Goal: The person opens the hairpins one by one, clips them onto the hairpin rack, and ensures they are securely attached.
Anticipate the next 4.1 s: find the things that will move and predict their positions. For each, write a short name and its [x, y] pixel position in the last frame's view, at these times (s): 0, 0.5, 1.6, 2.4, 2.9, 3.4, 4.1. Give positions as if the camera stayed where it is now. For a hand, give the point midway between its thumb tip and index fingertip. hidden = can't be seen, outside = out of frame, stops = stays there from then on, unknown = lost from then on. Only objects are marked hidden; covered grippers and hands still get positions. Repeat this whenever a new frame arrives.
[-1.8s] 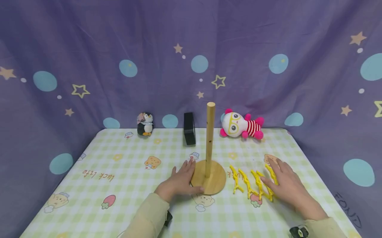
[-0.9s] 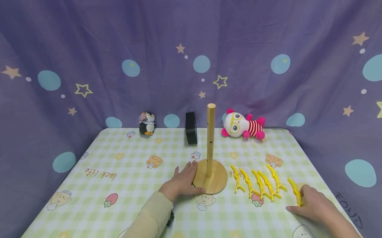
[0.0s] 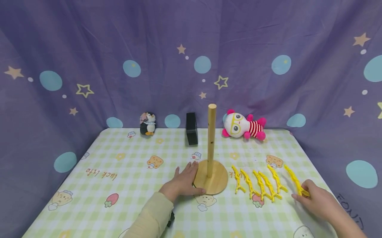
yellow hair clip: [295, 180] [261, 165] [211, 166] [212, 170] stops
right hand: [291, 192] [262, 170] [215, 168] [229, 170] [264, 176] [274, 188] [275, 187]

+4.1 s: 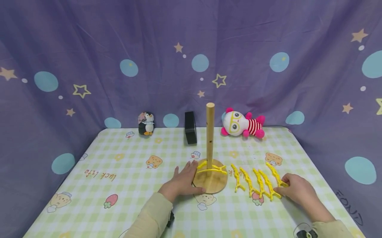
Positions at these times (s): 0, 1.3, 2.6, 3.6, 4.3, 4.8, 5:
yellow hair clip: [276, 175] [220, 162] [212, 166] stops
yellow hair clip: [268, 182] hidden hidden [268, 182] [260, 165] [234, 156] [223, 158]
right hand: [274, 186] [225, 163] [244, 169] [266, 197] [261, 169] [240, 159] [229, 159]

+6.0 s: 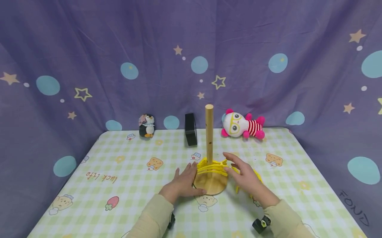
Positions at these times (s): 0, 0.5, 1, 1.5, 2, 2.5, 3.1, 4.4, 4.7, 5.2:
yellow hair clip: [259, 178] [259, 178] [259, 178] [259, 178] [261, 182] [258, 167] [232, 156] [212, 163] stops
right hand: [219, 160] [233, 165] [249, 175] [254, 190] [257, 195] [259, 174] [240, 161] [220, 160] [229, 164] [243, 181]

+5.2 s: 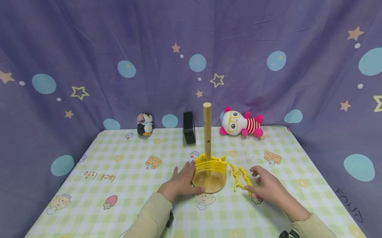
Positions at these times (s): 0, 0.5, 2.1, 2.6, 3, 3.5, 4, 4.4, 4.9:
yellow hair clip: [247, 178] [248, 179] [242, 157] [228, 153] [211, 155] [210, 158] stops
right hand: [242, 179] [244, 191] [250, 160] [237, 155] [219, 155] [216, 156] [228, 163] [231, 180] [230, 188]

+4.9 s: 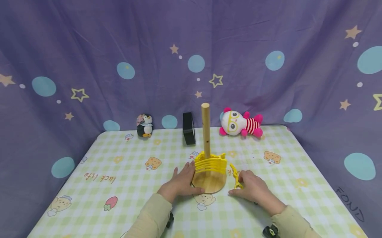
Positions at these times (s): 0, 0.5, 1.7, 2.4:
yellow hair clip: [236, 177] [236, 176] [230, 147] [208, 153]
right hand: [230, 189] [232, 187] [238, 151] [215, 153]

